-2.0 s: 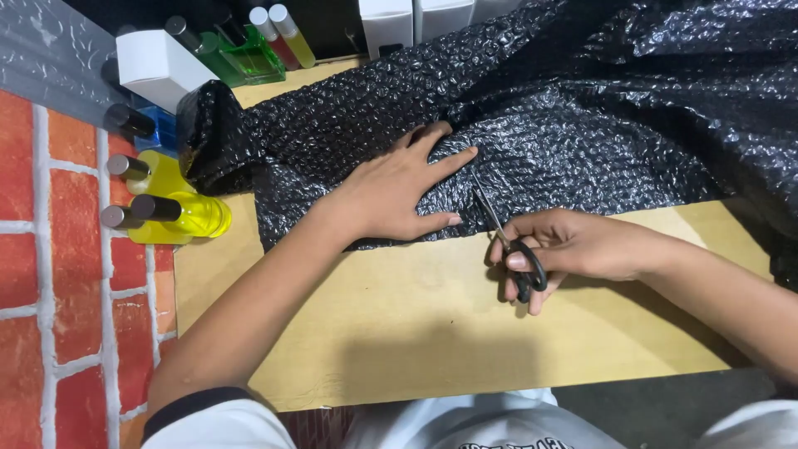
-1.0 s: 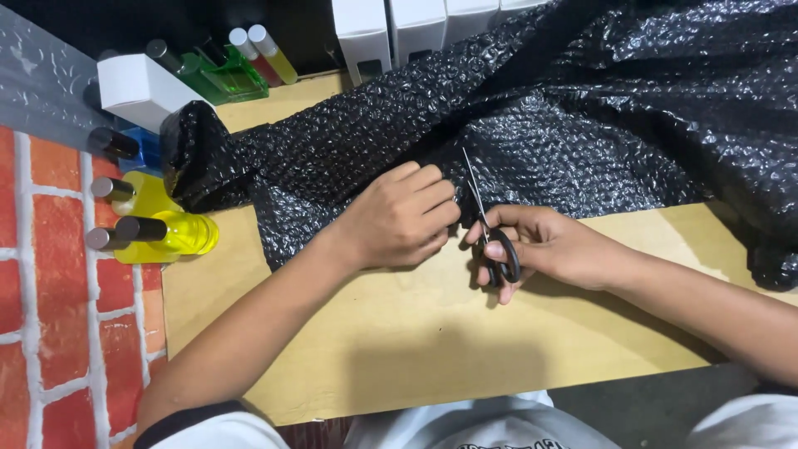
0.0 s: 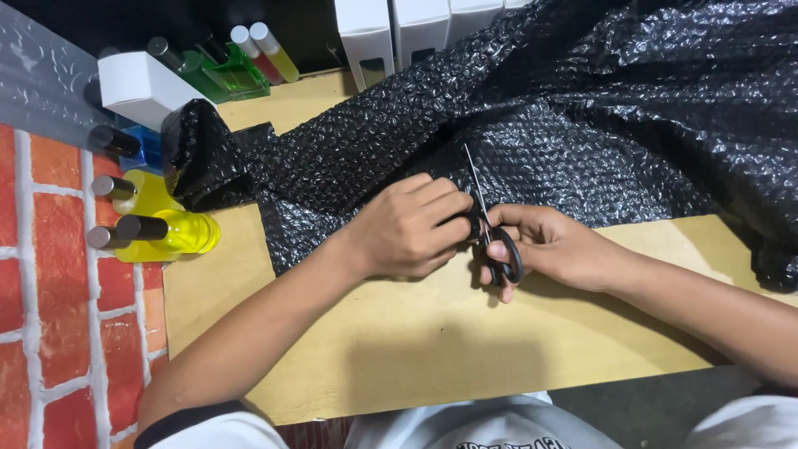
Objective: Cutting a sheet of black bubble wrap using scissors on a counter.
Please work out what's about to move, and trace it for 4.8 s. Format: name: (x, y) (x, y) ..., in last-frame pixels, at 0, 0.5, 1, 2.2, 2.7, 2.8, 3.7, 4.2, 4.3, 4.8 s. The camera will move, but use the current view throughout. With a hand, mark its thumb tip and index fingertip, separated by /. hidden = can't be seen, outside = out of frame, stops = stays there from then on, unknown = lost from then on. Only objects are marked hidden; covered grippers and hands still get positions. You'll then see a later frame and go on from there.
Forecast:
black-handled scissors: (487, 227) (491, 233) (485, 234) (480, 234) (479, 234) (479, 235) (524, 171) (523, 171) (522, 169) (517, 174)
left hand: (461, 234)/(460, 234) (447, 227)/(444, 227) (451, 232)/(453, 233) (454, 236)/(456, 236) (455, 236)/(457, 235) (453, 236)/(453, 233) (449, 226)/(460, 165) (445, 227)/(460, 165) (446, 225)/(461, 163) (453, 233)/(460, 153)
right hand: (486, 249)/(469, 248) (490, 254)/(474, 256) (486, 257)/(468, 252) (480, 261)/(466, 256) (476, 261)/(462, 256) (476, 262)/(464, 257) (525, 206)/(509, 190) (528, 202)/(518, 197) (526, 203)/(515, 197) (518, 206)/(506, 197)

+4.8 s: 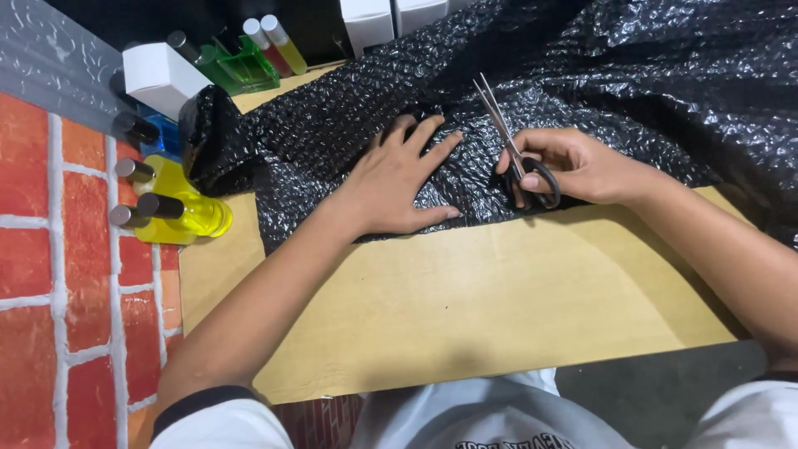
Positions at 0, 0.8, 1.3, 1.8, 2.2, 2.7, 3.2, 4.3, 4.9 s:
black-handled scissors: (514, 153) (513, 154) (509, 164) (517, 153) (525, 177) (505, 201) (494, 207) (520, 152) (523, 189)
left hand: (453, 214)/(459, 138) (442, 194)/(436, 174) (450, 182)/(435, 177) (450, 204)/(453, 186) (449, 153)/(441, 158) (444, 175)/(436, 169) (453, 188)/(442, 188) (447, 213)/(445, 175) (450, 191)/(441, 164)
right hand: (516, 184)/(504, 177) (519, 180)/(503, 176) (512, 197)/(494, 184) (520, 181)/(506, 177) (554, 168)/(517, 214) (512, 199)/(495, 236) (497, 216)/(477, 227) (533, 174)/(515, 180) (536, 189)/(514, 225)

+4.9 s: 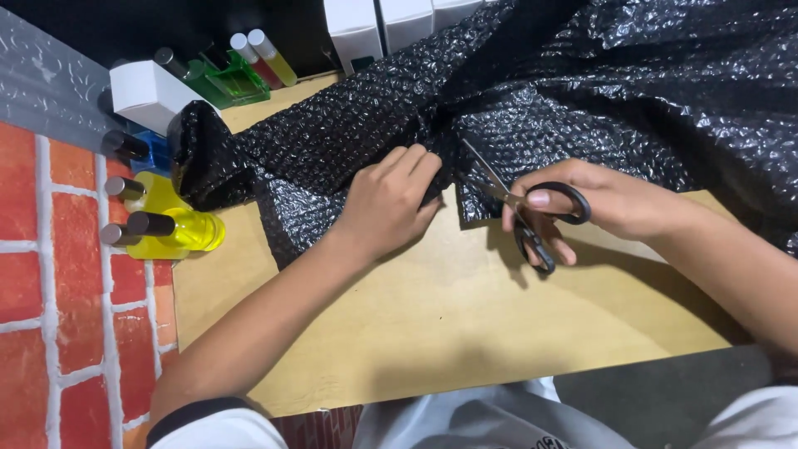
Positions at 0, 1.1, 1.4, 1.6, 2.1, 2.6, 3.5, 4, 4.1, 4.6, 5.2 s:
black-handled scissors: (514, 201) (479, 209) (479, 210) (479, 210) (480, 209) (480, 209) (477, 211) stops
left hand: (443, 201)/(433, 174) (449, 196)/(456, 199) (464, 233)/(461, 205) (434, 182)/(443, 178) (440, 173)/(446, 140) (449, 186)/(451, 125) (462, 216)/(454, 128) (462, 212)/(452, 128) stops
right hand: (526, 201)/(506, 237) (477, 230)/(463, 232) (476, 233)/(461, 224) (474, 232)/(460, 227) (475, 232)/(461, 227) (476, 232)/(460, 225) (475, 237)/(461, 228) (473, 232)/(457, 223) stops

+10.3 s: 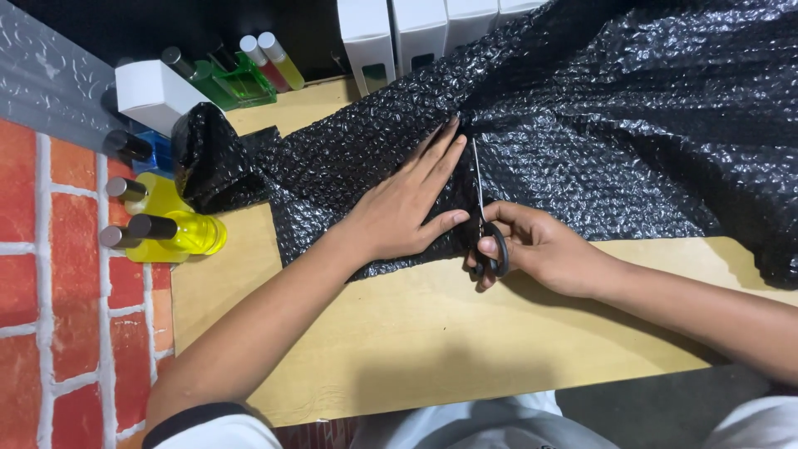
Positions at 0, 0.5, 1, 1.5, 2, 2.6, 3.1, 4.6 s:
black-handled scissors: (481, 221) (482, 221) (481, 219) (482, 219) (555, 241) (544, 166) (553, 153) (552, 161)
left hand: (469, 213)/(468, 138) (470, 215)/(468, 139) (468, 214)/(466, 139) (468, 212)/(464, 137) (465, 205)/(454, 125) (457, 230)/(460, 136) (459, 224)/(469, 153) (443, 216)/(476, 149)
right hand: (476, 243)/(459, 232) (475, 244)/(459, 234) (479, 249)/(462, 235) (483, 248)/(467, 237) (572, 265)/(556, 270) (568, 194)/(537, 193) (584, 181)/(545, 180) (580, 188)/(541, 184)

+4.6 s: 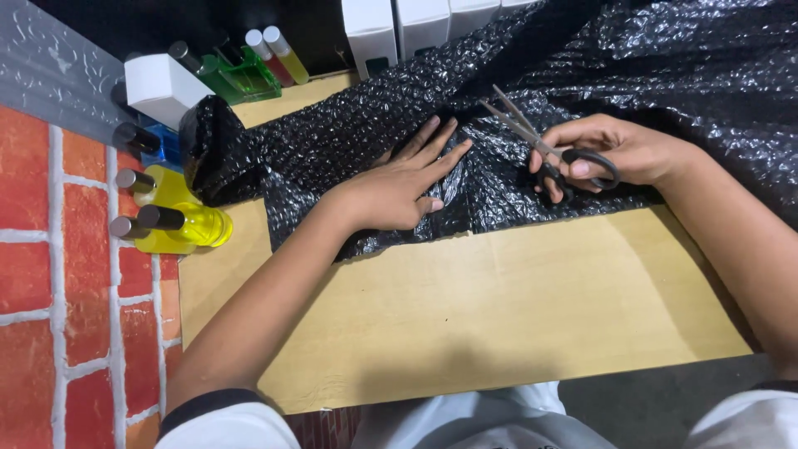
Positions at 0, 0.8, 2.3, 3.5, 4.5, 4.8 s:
black-handled scissors: (544, 148) (539, 154) (536, 178) (535, 181) (534, 179) (534, 188)
left hand: (439, 206)/(471, 140) (434, 204)/(474, 126) (436, 218)/(467, 128) (436, 211)/(470, 126) (439, 207)/(470, 119) (437, 219)/(467, 129)
right hand: (570, 173)/(534, 172) (569, 180)/(531, 182) (556, 203)/(525, 198) (552, 203)/(525, 201) (553, 203)/(526, 202) (547, 205)/(530, 214)

